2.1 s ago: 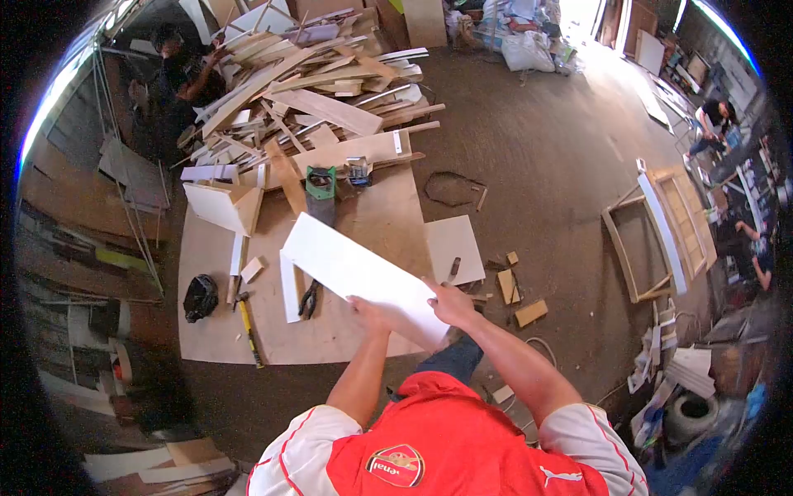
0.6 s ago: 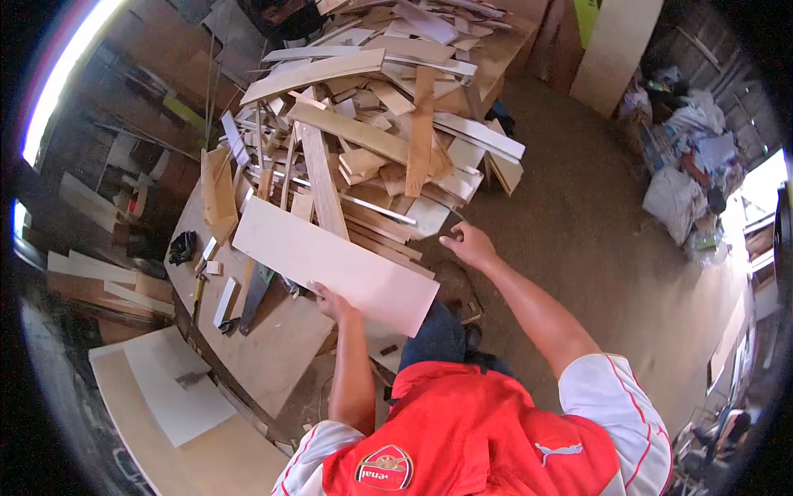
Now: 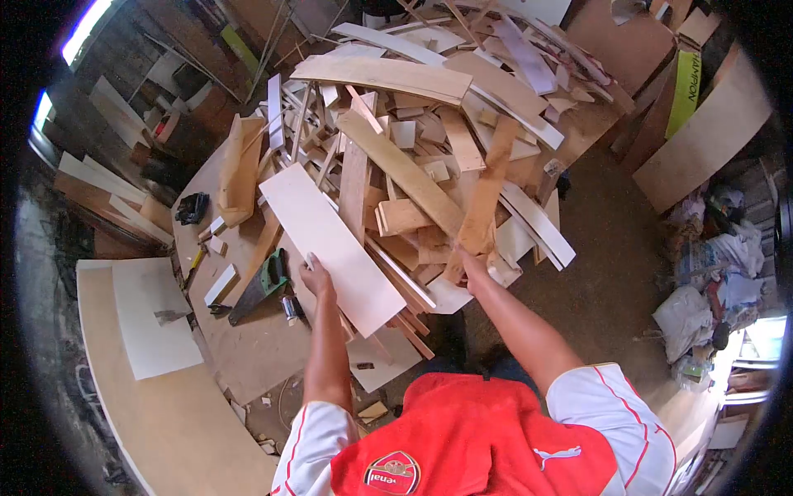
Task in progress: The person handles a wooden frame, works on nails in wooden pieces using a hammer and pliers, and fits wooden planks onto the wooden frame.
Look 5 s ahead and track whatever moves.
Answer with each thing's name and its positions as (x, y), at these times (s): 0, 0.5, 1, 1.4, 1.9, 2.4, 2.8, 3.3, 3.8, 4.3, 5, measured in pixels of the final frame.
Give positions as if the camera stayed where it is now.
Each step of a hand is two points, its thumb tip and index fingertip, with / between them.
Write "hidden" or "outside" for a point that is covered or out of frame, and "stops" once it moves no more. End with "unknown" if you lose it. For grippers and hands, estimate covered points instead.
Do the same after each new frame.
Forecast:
reddish-brown wooden plank: (484, 198) (514, 191) (490, 198) (496, 201) (423, 257) (433, 411) (492, 469) outside outside stops
pale wooden plank: (403, 172) (403, 172) (411, 174) (413, 180) (397, 294) (476, 457) (510, 493) outside outside (505, 474) (499, 494)
left hand: (310, 255)/(310, 260) (412, 232)/(403, 232) (453, 199)/(448, 211) (446, 209)/(445, 214) (458, 314)/(452, 310) (522, 443)/(510, 440) (548, 474)/(541, 471) outside outside (524, 475)/(522, 476) outside
right hand: (453, 246)/(459, 251) (512, 271)/(531, 253) (530, 290)/(543, 259) (540, 290)/(547, 259) (517, 318)/(506, 288) (543, 387)/(522, 379) (564, 441)/(542, 442) (571, 488)/(548, 494) outside outside outside

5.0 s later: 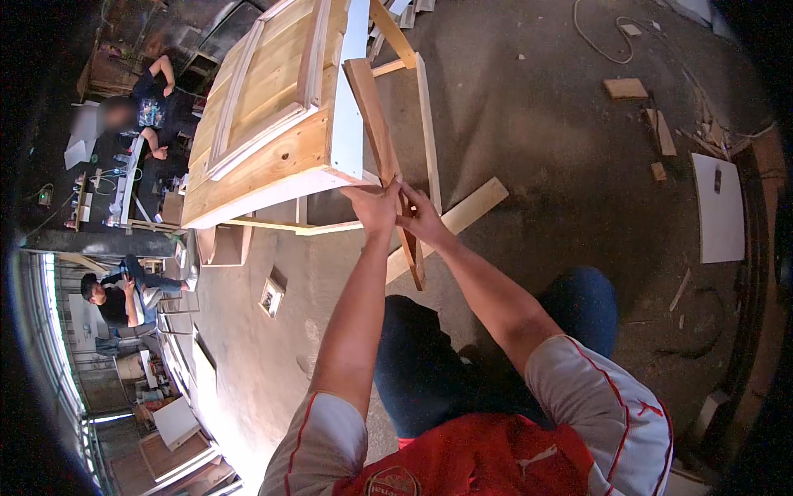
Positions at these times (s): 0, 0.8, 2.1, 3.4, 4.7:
right hand: (389, 221)/(402, 182) (402, 201)/(399, 177) (366, 125)/(370, 90) stops

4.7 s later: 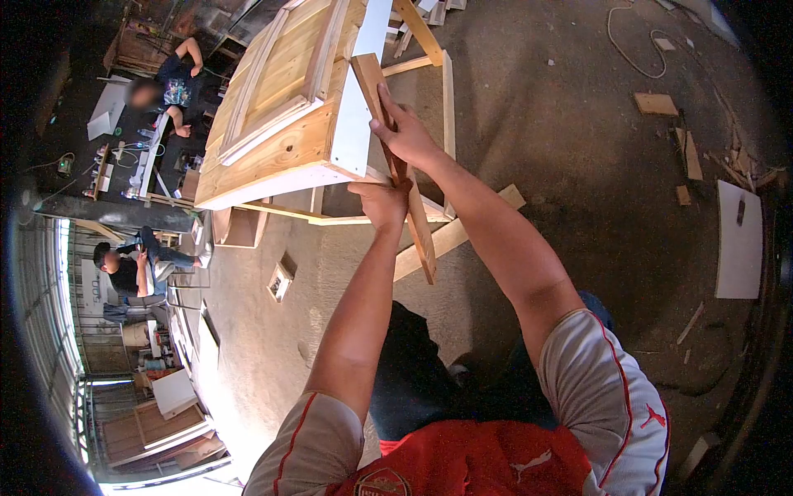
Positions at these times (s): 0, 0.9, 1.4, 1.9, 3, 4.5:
reddish-brown wooden plank: (396, 165) (399, 168) (420, 144) (418, 146) (404, 167) (394, 173)
left hand: (407, 178)/(367, 183) (406, 177)/(367, 181) (382, 171)/(359, 172) (384, 172)/(356, 172) (393, 178)/(356, 176) (399, 170)/(362, 182)
right hand: (373, 124)/(384, 85) (376, 127)/(385, 89) (396, 125)/(393, 85) (395, 118)/(401, 74) (382, 130)/(389, 89) (370, 140)/(381, 95)

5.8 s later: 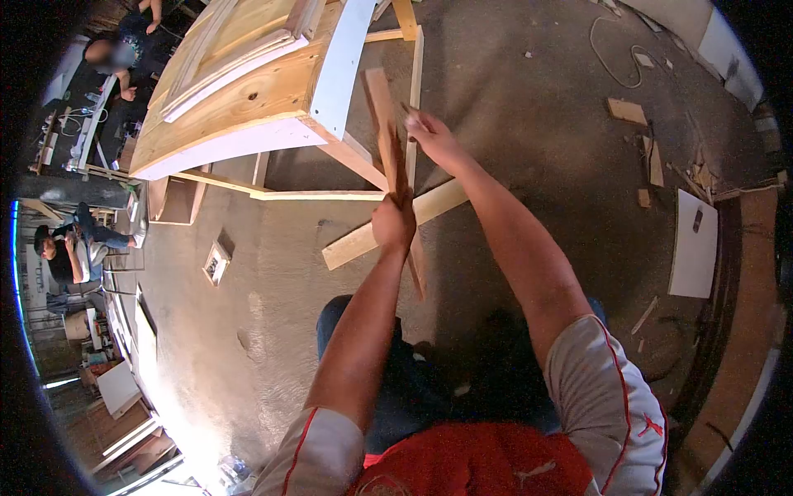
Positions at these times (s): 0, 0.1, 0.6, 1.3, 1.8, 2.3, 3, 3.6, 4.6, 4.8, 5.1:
reddish-brown wooden plank: (396, 180) (395, 190) (413, 190) (427, 228) outside hidden hidden hidden outside outside outside
pale wooden plank: (399, 224) (399, 224) (399, 224) (435, 253) hidden hidden hidden hidden hidden hidden outside
left hand: (410, 191)/(399, 206) (407, 201)/(396, 214) (406, 233)/(395, 237) (413, 279)/(397, 276) unknown
right hand: (405, 125)/(406, 108) (429, 153)/(434, 139) (447, 218)/(439, 186) (472, 259)/(492, 236) unknown

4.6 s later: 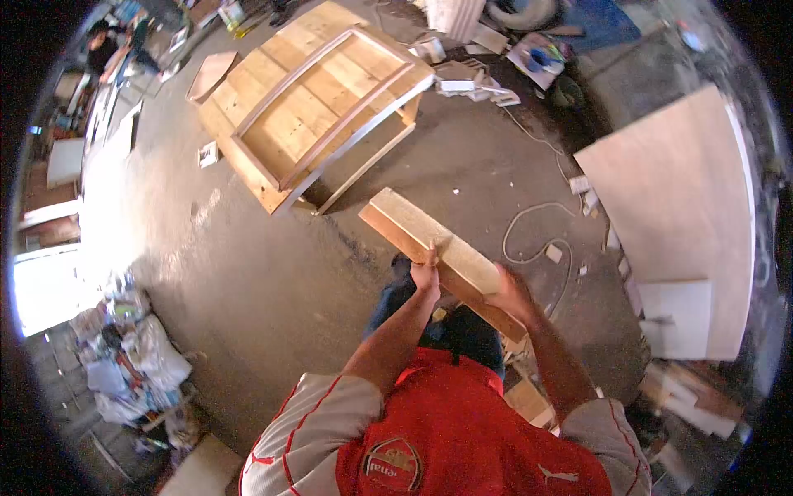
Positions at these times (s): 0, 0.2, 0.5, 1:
reddish-brown wooden plank: (434, 268) (416, 239) (403, 208) (371, 182)
pale wooden plank: (444, 243) (409, 208) (378, 182) (353, 169)
left hand: (433, 244)/(431, 246) (404, 215)/(404, 219) (382, 194)/(382, 201) (362, 173)/(358, 181)
right hand: (482, 300)/(492, 262) (468, 244)/(468, 206) (441, 182)/(421, 156) (399, 155)/(383, 143)

